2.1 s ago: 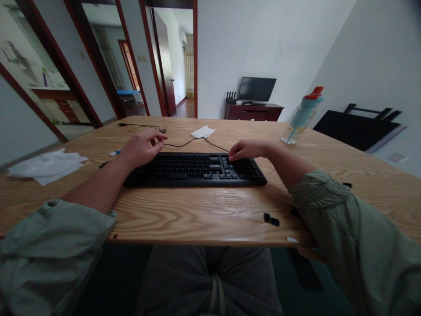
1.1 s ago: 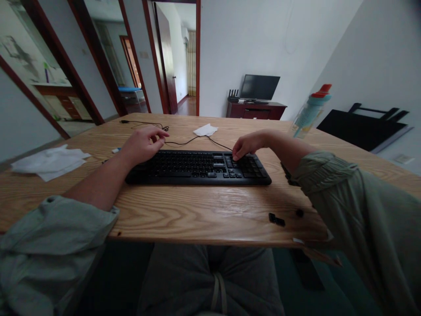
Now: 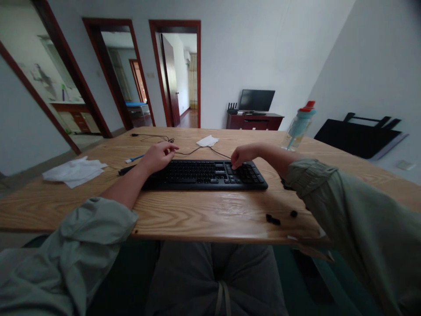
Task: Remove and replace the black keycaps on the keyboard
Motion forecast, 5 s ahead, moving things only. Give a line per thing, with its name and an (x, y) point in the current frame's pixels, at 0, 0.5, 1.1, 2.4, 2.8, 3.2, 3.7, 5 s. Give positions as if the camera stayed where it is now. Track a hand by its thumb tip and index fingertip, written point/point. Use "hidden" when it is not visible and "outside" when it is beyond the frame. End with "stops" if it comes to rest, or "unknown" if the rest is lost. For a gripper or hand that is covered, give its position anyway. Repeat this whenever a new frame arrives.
black keycap: (311, 206) (311, 206) (311, 206) (311, 206) (311, 206) (307, 204) (248, 160) (270, 165)
right hand: (234, 169)/(236, 167) (245, 170)/(237, 169) (242, 171)/(234, 170) (254, 187)/(236, 178) (329, 202)/(321, 199) (305, 209)/(299, 207) (250, 163)/(248, 159) (266, 167)/(271, 166)

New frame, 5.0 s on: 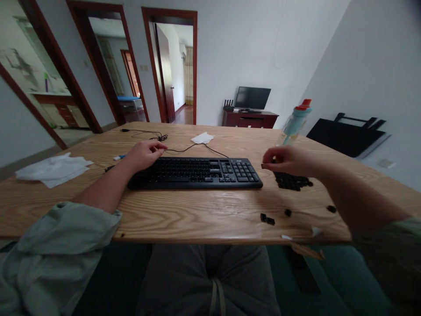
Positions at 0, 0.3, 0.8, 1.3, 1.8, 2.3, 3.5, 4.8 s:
black keycap: (264, 164) (281, 179) (307, 203) (307, 203) (307, 203) (307, 203) hidden hidden
black keycap: (310, 183) (310, 183) (310, 183) (317, 190) stops
black keycap: (332, 209) (332, 209) (332, 209) (332, 209) (332, 209) (330, 206) (240, 151) hidden
left hand: (163, 151)/(165, 149) (165, 151)/(167, 149) (164, 152)/(166, 150) (164, 152)/(166, 150) (164, 152)/(166, 150) (164, 151)/(165, 150) (218, 156)/(219, 150) (200, 188)/(197, 189)
right hand: (260, 167)/(265, 166) (306, 206)/(314, 209) (315, 184)/(316, 183) (316, 187)/(316, 191) (315, 190)/(313, 191) (331, 213)/(325, 209) (239, 152)/(243, 148) (221, 170)/(221, 168)

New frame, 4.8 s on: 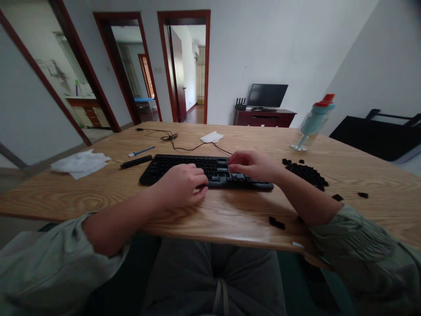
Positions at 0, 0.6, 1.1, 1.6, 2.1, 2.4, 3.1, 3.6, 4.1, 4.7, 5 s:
black pen-shaped tool: (137, 162) (136, 161) (168, 129) (252, 144) (252, 143) (251, 145) (250, 145) (257, 146) (260, 147) (254, 147) (253, 147)
left hand: (206, 186)/(204, 187) (132, 159)/(132, 154) (161, 141)/(161, 136) (228, 155)/(226, 151) (227, 159)/(227, 148) (223, 160)/(227, 148) (233, 165)/(232, 147) (230, 161)/(229, 145) (232, 160)/(229, 146) (217, 161)/(221, 160) (229, 159)/(232, 159)
right hand: (228, 169)/(228, 167) (234, 165)/(232, 164) (229, 160)/(227, 160) (241, 143)/(236, 146) (245, 139)/(240, 146) (241, 142)/(239, 148) (240, 140)/(237, 147) (239, 143)/(238, 146) (234, 154)/(234, 148) (236, 155)/(237, 156) (235, 156)/(236, 157)

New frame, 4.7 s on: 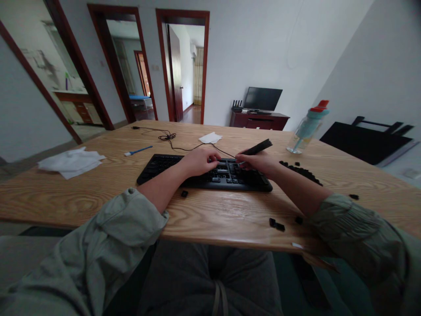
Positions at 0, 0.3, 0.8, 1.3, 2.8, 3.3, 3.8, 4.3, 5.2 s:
black pen-shaped tool: (255, 149) (253, 149) (253, 149) (252, 149) (254, 156) (253, 156) (253, 156) (251, 152) (247, 158)
left hand: (217, 163)/(221, 161) (229, 161)/(232, 161) (229, 162)/(233, 163) (229, 162)/(233, 162) (229, 162)/(233, 167) stops

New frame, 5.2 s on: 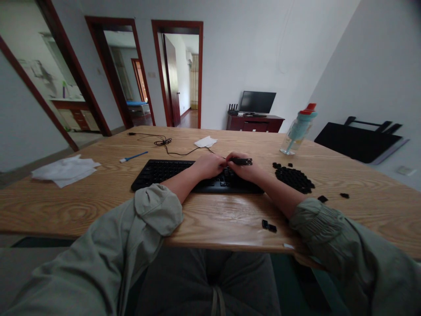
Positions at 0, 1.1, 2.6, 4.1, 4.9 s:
black pen-shaped tool: (240, 162) (268, 150) (270, 151) stops
right hand: (229, 163)/(226, 164) (248, 148)/(246, 149) (250, 149)/(248, 150) stops

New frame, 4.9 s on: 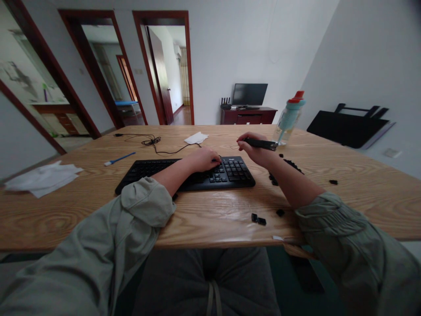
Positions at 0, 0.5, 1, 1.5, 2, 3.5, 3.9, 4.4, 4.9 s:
black pen-shaped tool: (259, 144) (256, 144) (262, 144) (241, 147) (234, 148) (239, 153) (250, 149) (237, 153) (237, 153)
left hand: (218, 164)/(222, 167) (214, 164)/(221, 169) (211, 162)/(221, 165) (211, 161)/(217, 159) (215, 162)/(219, 162) (217, 161)/(222, 160) (214, 168)/(224, 171) (216, 162)/(220, 162) (215, 162)/(218, 163)
right hand: (238, 143)/(237, 144) (237, 145)/(236, 146) (241, 142)/(239, 143) (225, 154)/(223, 155) (223, 155)/(220, 158) (227, 155)/(224, 155) (233, 150)/(231, 151) (224, 157)/(221, 158) (223, 156)/(220, 159)

